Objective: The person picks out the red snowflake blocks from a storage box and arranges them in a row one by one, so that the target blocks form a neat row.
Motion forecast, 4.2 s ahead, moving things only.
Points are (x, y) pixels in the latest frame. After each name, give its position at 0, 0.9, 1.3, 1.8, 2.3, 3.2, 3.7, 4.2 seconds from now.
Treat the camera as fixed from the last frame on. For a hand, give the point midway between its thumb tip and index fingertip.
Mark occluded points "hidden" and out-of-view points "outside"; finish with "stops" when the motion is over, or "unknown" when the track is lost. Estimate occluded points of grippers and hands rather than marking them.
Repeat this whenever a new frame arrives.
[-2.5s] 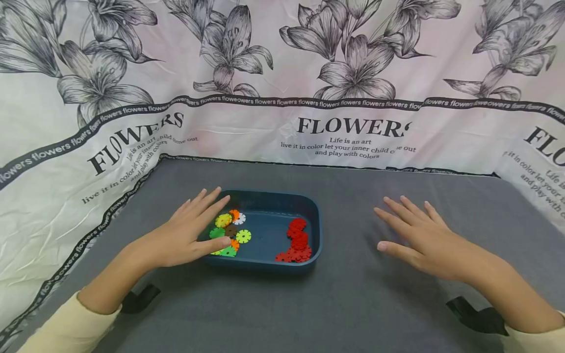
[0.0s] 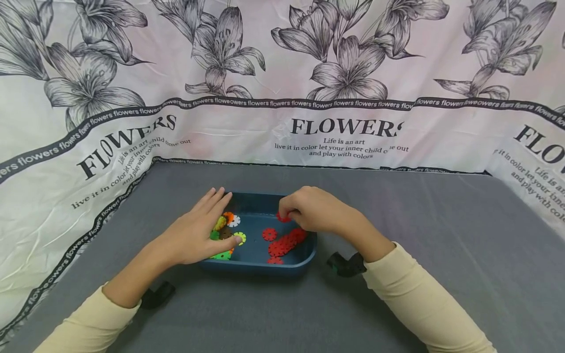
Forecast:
red snowflake block: (283, 217) (322, 206) (324, 218) stops
right hand: (291, 217) (325, 205) (328, 213) (329, 212) (300, 197) (271, 262) (279, 254) (284, 239)

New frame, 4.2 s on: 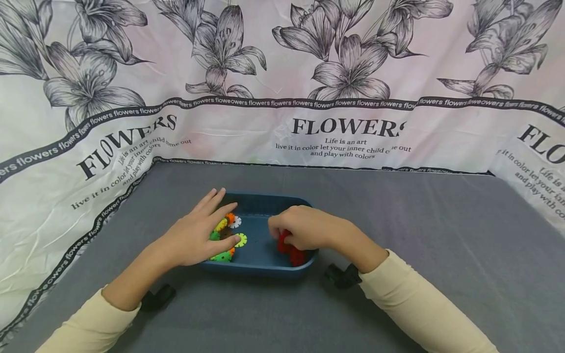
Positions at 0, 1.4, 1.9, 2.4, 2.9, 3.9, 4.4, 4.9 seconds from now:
red snowflake block: (285, 238) (305, 215) (329, 210) (342, 218) stops
right hand: (285, 240) (307, 213) (332, 206) (347, 213) (346, 216) (337, 206) (284, 249) (291, 254)

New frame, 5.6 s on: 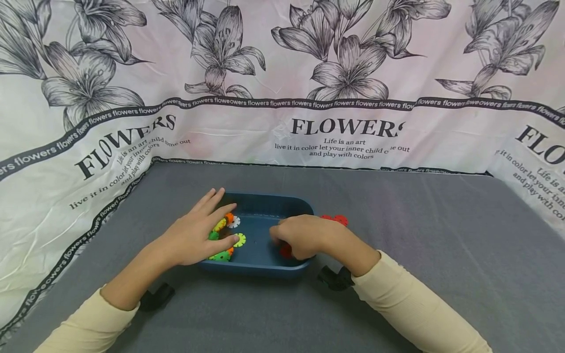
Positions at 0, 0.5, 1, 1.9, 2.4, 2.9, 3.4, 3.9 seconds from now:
red snowflake block: hidden hidden hidden (283, 227) (289, 221) (303, 211) (332, 207) (351, 217)
right hand: (292, 249) (293, 253) (292, 252) (288, 225) (294, 219) (308, 208) (335, 205) (357, 213)

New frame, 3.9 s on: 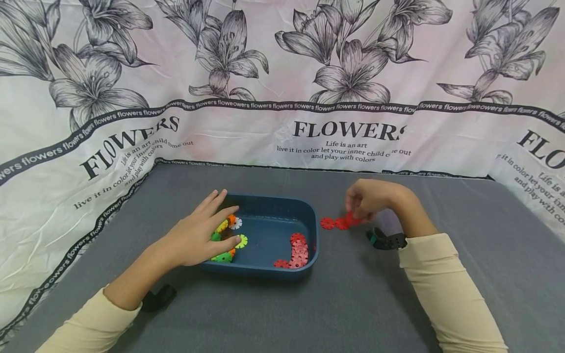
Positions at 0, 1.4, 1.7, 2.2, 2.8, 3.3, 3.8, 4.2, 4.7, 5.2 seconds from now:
red snowflake block: (281, 264) (281, 264) (281, 264) (281, 264) (285, 259) (291, 253) (296, 242) (300, 234) (317, 227) (339, 220)
right hand: (359, 215) (344, 203) (303, 220) (287, 267) (289, 262) (292, 253) (296, 241) (302, 232) (319, 222) (343, 215)

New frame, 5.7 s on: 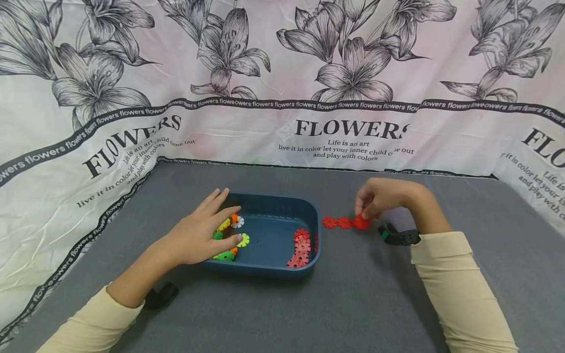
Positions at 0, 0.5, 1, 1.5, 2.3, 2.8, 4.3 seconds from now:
red snowflake block: (362, 222) (373, 222) stops
right hand: (367, 217) (376, 217) (375, 218) (375, 222) (377, 222) (378, 220) (288, 261)

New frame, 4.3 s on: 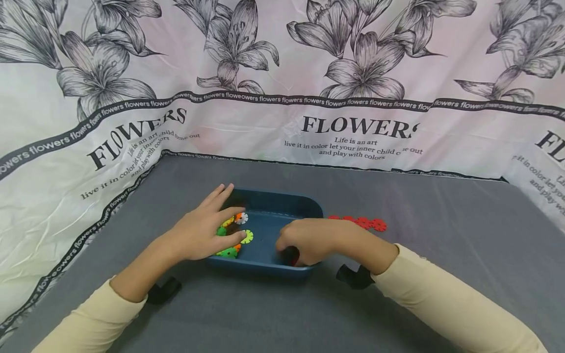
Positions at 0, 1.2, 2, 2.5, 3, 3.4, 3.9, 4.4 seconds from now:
red snowflake block: hidden (292, 247) (312, 225) (333, 224) (356, 224) (379, 222) (400, 224) (396, 226)
right hand: (293, 260) (293, 246) (317, 221) (338, 219) (362, 219) (383, 218) (403, 220) (397, 222)

